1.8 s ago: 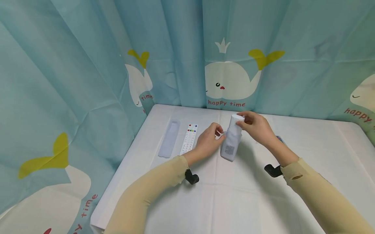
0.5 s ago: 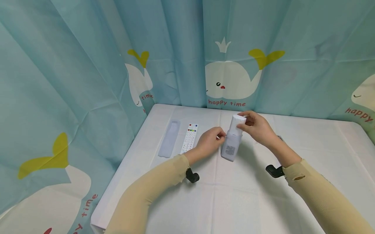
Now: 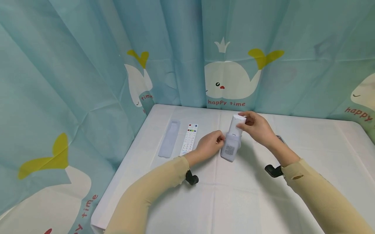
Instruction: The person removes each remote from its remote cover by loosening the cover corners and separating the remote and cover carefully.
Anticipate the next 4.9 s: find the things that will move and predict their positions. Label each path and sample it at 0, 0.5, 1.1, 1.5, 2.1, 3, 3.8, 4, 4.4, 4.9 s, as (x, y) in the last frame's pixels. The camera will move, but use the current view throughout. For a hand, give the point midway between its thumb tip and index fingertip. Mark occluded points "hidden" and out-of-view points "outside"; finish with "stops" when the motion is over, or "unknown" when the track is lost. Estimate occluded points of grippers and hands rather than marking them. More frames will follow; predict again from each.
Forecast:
left hand: (224, 141) (230, 137) (237, 141) (238, 144) (237, 149) (224, 139) (222, 145) (222, 143) (223, 144) (228, 142)

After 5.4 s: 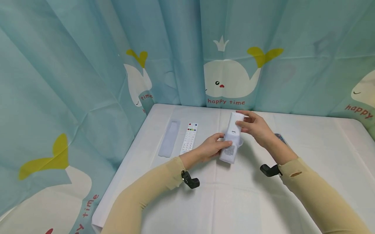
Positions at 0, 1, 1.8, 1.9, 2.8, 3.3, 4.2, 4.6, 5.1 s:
left hand: (231, 140) (231, 144) (231, 145) (231, 145) (231, 145) (234, 148) (236, 148) stops

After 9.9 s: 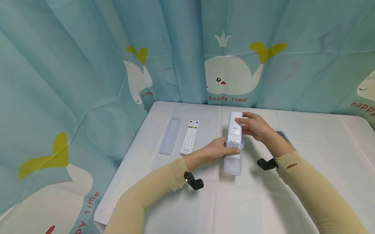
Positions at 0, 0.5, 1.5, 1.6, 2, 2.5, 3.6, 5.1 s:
right hand: (237, 116) (239, 114) (242, 111) (242, 111) (240, 112) (240, 111) (239, 114) (242, 110)

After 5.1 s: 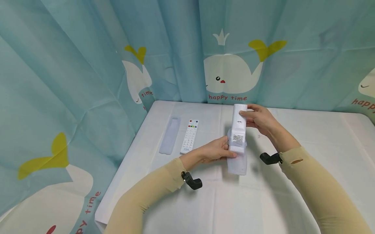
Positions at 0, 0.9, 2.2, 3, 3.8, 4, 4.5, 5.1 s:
white remote control: (238, 128) (237, 127) (238, 124) (237, 124) (239, 124) (241, 122) (246, 119) (245, 120)
translucent silicone remote cover: (237, 158) (235, 157) (235, 157) (232, 158) (230, 161) (230, 162) (228, 160) (227, 156)
left hand: (237, 149) (235, 150) (234, 148) (235, 149) (236, 152) (236, 155) (234, 156) (230, 145)
right hand: (242, 109) (241, 108) (243, 104) (243, 104) (243, 104) (245, 102) (251, 101) (250, 102)

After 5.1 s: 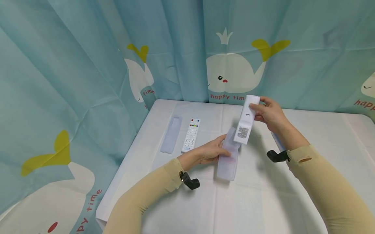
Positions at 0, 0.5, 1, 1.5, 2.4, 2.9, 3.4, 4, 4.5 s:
white remote control: (247, 120) (246, 119) (243, 120) (249, 115) (236, 128) (233, 138) (232, 141) stops
translucent silicone remote cover: (229, 155) (228, 155) (227, 155) (222, 152) (213, 146) (212, 145) (211, 138) stops
left hand: (231, 145) (231, 144) (228, 143) (222, 142) (212, 137) (211, 136) (208, 127) (212, 127) (213, 128)
right hand: (252, 101) (251, 103) (249, 106) (255, 103) (239, 131) (239, 145) (236, 147) (239, 149) (239, 148)

